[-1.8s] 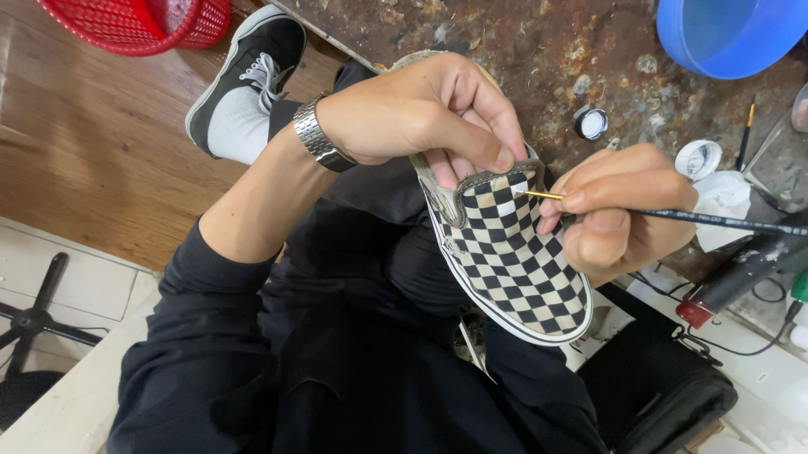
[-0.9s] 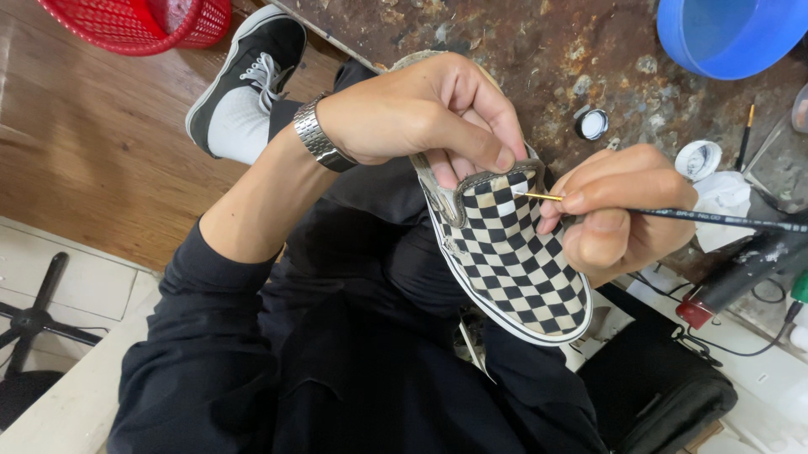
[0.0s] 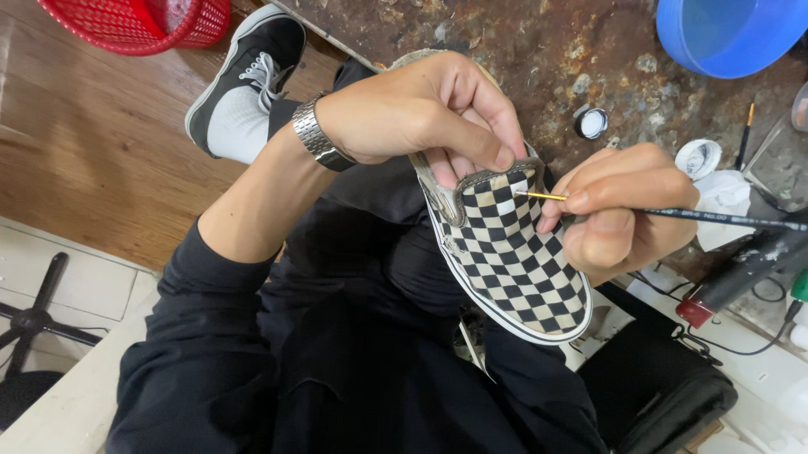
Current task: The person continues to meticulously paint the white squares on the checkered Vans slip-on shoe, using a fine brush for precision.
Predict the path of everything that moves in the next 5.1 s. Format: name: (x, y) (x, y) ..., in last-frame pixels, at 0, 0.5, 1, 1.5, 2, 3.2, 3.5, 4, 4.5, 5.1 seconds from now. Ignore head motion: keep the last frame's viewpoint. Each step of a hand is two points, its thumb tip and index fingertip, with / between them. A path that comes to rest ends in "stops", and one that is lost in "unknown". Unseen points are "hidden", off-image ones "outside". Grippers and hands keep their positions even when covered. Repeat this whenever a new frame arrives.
checkered slip-on shoe: (496, 223) (495, 224) (517, 227) (499, 227) (492, 229) (520, 230) (523, 235) (536, 215) stops
long fine paintbrush with dark handle: (669, 212) (671, 211) (762, 200) (718, 162) (707, 148) (740, 342) (719, 297) (680, 281) (666, 285) (659, 280)
left hand: (511, 162)/(523, 163) (511, 162)/(523, 163) (509, 163)/(519, 161) (430, 193)/(442, 193) (424, 183)/(447, 221) (453, 266)/(407, 280) (496, 227)/(475, 261) (511, 216)/(504, 236) (504, 207)/(495, 233) (501, 204)/(492, 231)
right hand: (618, 201)/(579, 205) (616, 201)/(580, 202) (741, 203)/(668, 183) (659, 138)/(629, 133) (647, 132)/(626, 128) (700, 326)/(684, 337) (663, 268)/(615, 289) (636, 265)/(594, 249) (615, 267)/(583, 251) (606, 252)/(577, 244)

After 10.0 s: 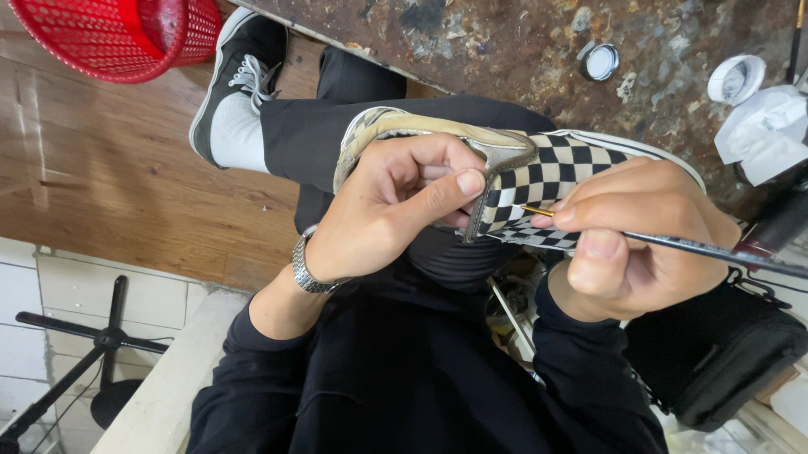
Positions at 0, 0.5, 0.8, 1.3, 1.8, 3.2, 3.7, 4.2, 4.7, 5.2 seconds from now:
checkered slip-on shoe: (518, 178) (541, 192) (516, 186) (465, 112) (457, 105) (397, 101) stops
long fine paintbrush with dark handle: (667, 241) (743, 166) (770, 139) (739, 99) (732, 114) (675, 291) (673, 289) (672, 288) (674, 288) (677, 284)
left hand: (478, 179)/(475, 203) (452, 162)/(450, 182) (384, 174)/(440, 194) (419, 293)/(434, 184) (376, 249)/(399, 182) (443, 221)/(412, 162) stops
right hand: (598, 220)/(568, 210) outside (748, 123)/(722, 111) (665, 80)/(646, 73) (702, 90)/(676, 77) (604, 244)/(576, 228) (597, 242)/(567, 224) (601, 240)/(568, 227) (598, 239)/(567, 226) (604, 234)/(572, 218)

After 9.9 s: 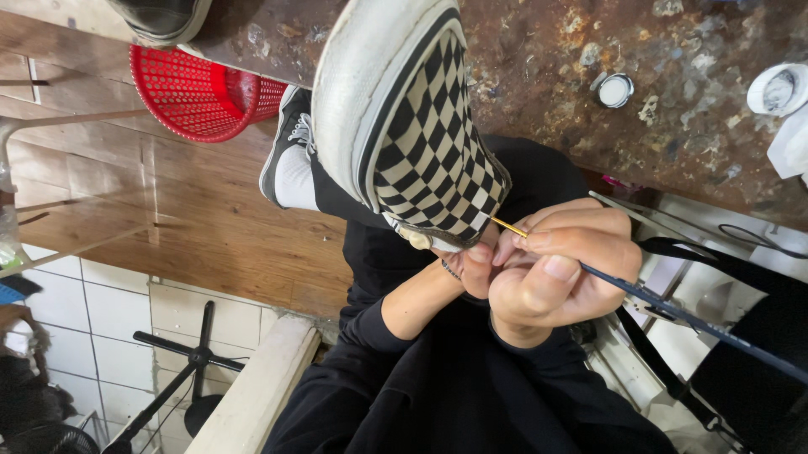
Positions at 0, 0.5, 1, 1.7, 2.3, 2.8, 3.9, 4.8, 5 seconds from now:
right hand: (569, 247)/(553, 232) (568, 249)/(550, 236) (569, 247)/(555, 238) (564, 252)/(547, 239) (562, 258)/(545, 246) (559, 259)/(543, 244) (560, 241)/(545, 239) (562, 259)/(549, 245) (553, 247)/(541, 242)

